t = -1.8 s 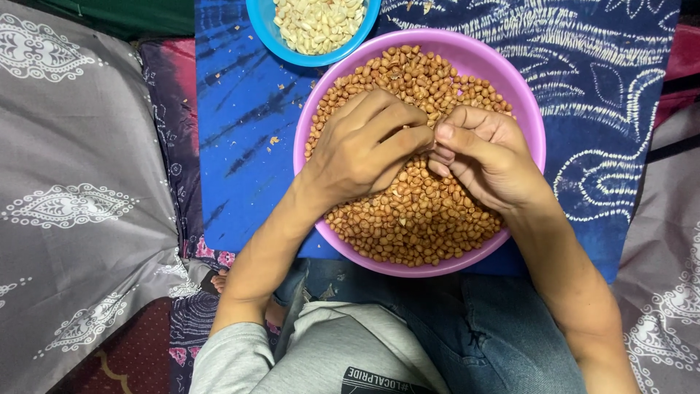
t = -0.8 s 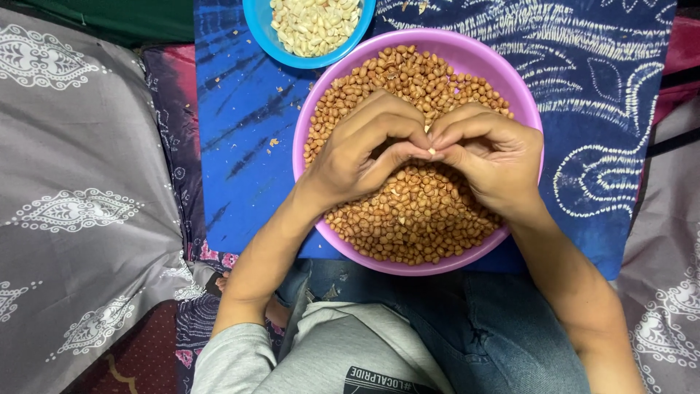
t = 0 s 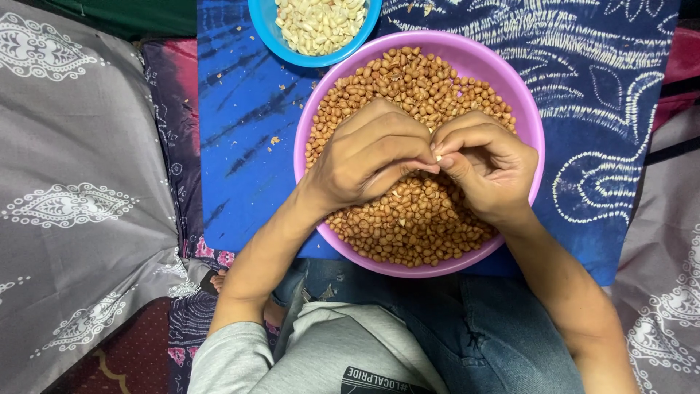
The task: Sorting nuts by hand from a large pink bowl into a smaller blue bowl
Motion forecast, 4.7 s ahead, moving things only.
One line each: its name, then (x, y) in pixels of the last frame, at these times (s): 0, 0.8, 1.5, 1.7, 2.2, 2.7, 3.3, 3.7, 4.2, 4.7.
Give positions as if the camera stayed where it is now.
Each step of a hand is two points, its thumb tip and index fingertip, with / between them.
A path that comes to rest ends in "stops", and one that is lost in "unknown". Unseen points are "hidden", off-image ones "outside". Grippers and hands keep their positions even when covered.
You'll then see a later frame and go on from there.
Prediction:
pale peanut kernel: (439, 158) (441, 163) (462, 128) (458, 127) (450, 106) hidden hidden hidden (381, 121) (328, 53)
left hand: (432, 170)/(435, 155) (433, 175)/(439, 154) (425, 144)/(430, 141) (432, 147)/(435, 141) (416, 131)/(441, 129) (406, 148)/(412, 146) (379, 155)/(394, 145) (378, 135)/(386, 124) (348, 120)/(370, 109) (324, 109)/(334, 97)
right hand: (439, 154)/(443, 153) (449, 154)/(449, 156) (469, 132)/(473, 117) (464, 130)/(460, 120) (456, 110)/(462, 98) (445, 123)/(446, 112) (410, 146)/(406, 141) (409, 134)/(408, 127) (388, 131)/(376, 122) (365, 67)/(333, 59)

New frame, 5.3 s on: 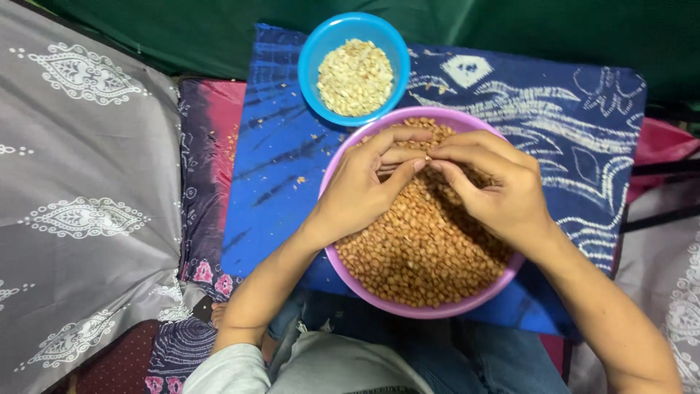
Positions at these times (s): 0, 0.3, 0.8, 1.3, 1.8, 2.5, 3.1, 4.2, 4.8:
partly skinned peanut: (428, 159) (448, 164) (443, 169) (434, 161) (438, 169) stops
left hand: (421, 162)/(432, 128) (438, 163)/(456, 126) (425, 163)/(450, 134) (427, 167)/(436, 129) (428, 173)/(441, 144) (422, 171)/(439, 147) (418, 171)/(434, 151) (420, 172)/(434, 149) (426, 171)/(445, 141)
right hand: (437, 163)/(434, 155) (454, 166)/(452, 163) (448, 166)/(452, 165) (445, 161)/(440, 160) (444, 168)/(445, 166) (450, 174)/(462, 156) (447, 174)/(461, 158) (438, 178)/(457, 150) (449, 177)/(463, 146)

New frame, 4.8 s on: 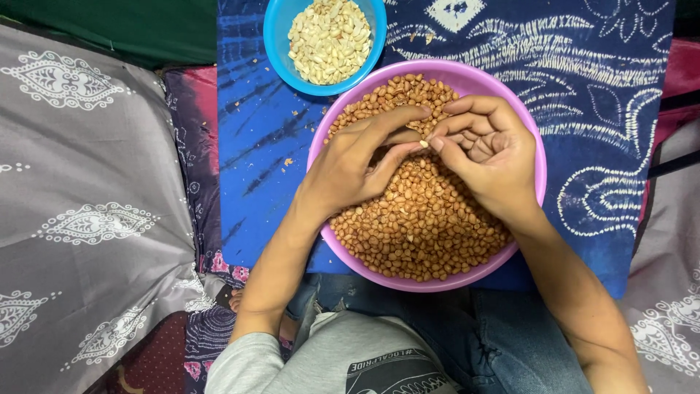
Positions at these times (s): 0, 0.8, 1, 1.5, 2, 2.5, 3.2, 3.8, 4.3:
partly skinned peanut: (423, 143) (429, 150) (430, 152) (432, 152) (434, 161) (436, 159) (433, 152) (424, 147) hidden
left hand: (410, 142)/(425, 107) (414, 146)/(431, 145) (417, 149)/(430, 151) (424, 150)/(433, 152) (423, 155)/(434, 157) (427, 160)/(438, 157) (421, 150)/(431, 151) (415, 149)/(424, 144) (408, 145)/(408, 131)
right hand: (440, 144)/(453, 107) (437, 144)/(455, 123) (438, 149)/(450, 128) (440, 152)/(460, 143) (440, 160)/(464, 155) (447, 162)/(466, 159) (445, 151)/(458, 143) (452, 146)/(458, 140) (453, 142)/(437, 138)

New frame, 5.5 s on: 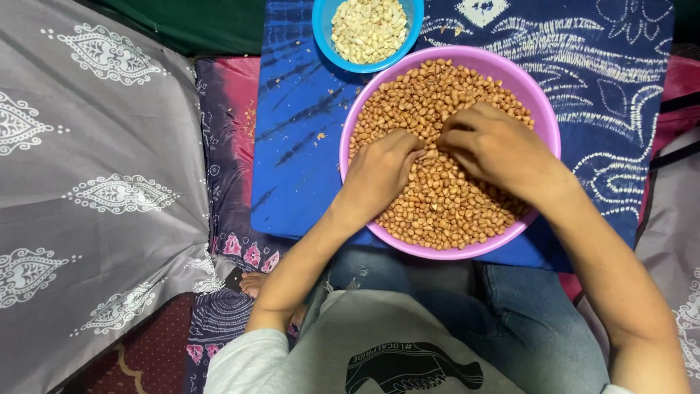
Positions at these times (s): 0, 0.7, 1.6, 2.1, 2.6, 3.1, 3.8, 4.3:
brown-skinned peanut: hidden hidden hidden (439, 124) (464, 108) (462, 110) stops
left hand: (413, 153)/(420, 149) (402, 142)/(416, 141) (382, 77)/(391, 79) (393, 79)/(413, 85) (450, 109)/(465, 96) (456, 112)/(458, 108) stops
right hand: (457, 149)/(448, 142) (459, 162)/(443, 138) (435, 124)/(422, 111) (444, 126)/(449, 83) (472, 112)/(500, 72) (469, 112)/(494, 63) (466, 119)/(485, 70) (464, 118)/(486, 67)

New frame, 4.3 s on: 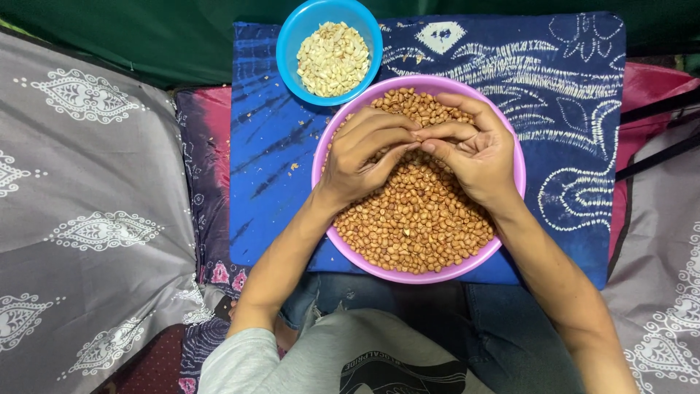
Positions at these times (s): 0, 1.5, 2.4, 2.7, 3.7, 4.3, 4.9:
left hand: (414, 142)/(417, 137) (414, 143)/(419, 136) (414, 149)/(421, 146) (414, 151)/(423, 148) (412, 149)/(416, 150) (411, 153)/(416, 153) (400, 149)/(419, 149)
right hand: (427, 144)/(443, 95) (431, 137)/(441, 106) (428, 147)/(424, 149) stops

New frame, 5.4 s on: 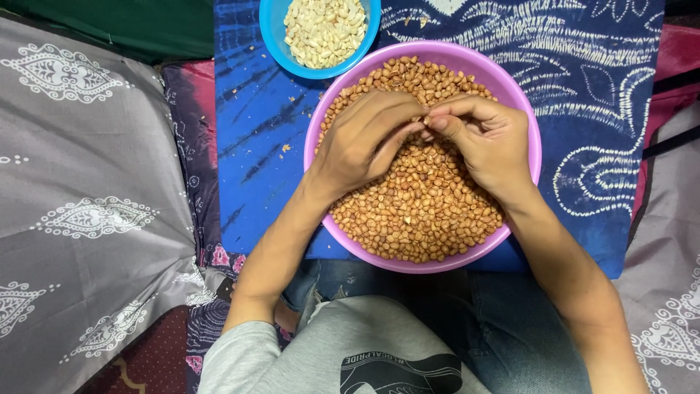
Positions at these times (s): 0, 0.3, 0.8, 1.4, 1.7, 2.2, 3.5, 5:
left hand: (410, 124)/(426, 110) (413, 126)/(422, 125) (414, 132)/(424, 127) (415, 130)/(424, 124) (413, 134)/(422, 127) (411, 131)/(416, 123) (418, 121)/(414, 116) (417, 133)/(420, 115)
right hand: (436, 120)/(434, 119) (430, 121)/(429, 117) (432, 125)/(433, 119) (433, 123)/(438, 121) (435, 123)/(433, 123) (432, 126)/(428, 125) (428, 130)/(437, 113) (435, 133)/(451, 72)

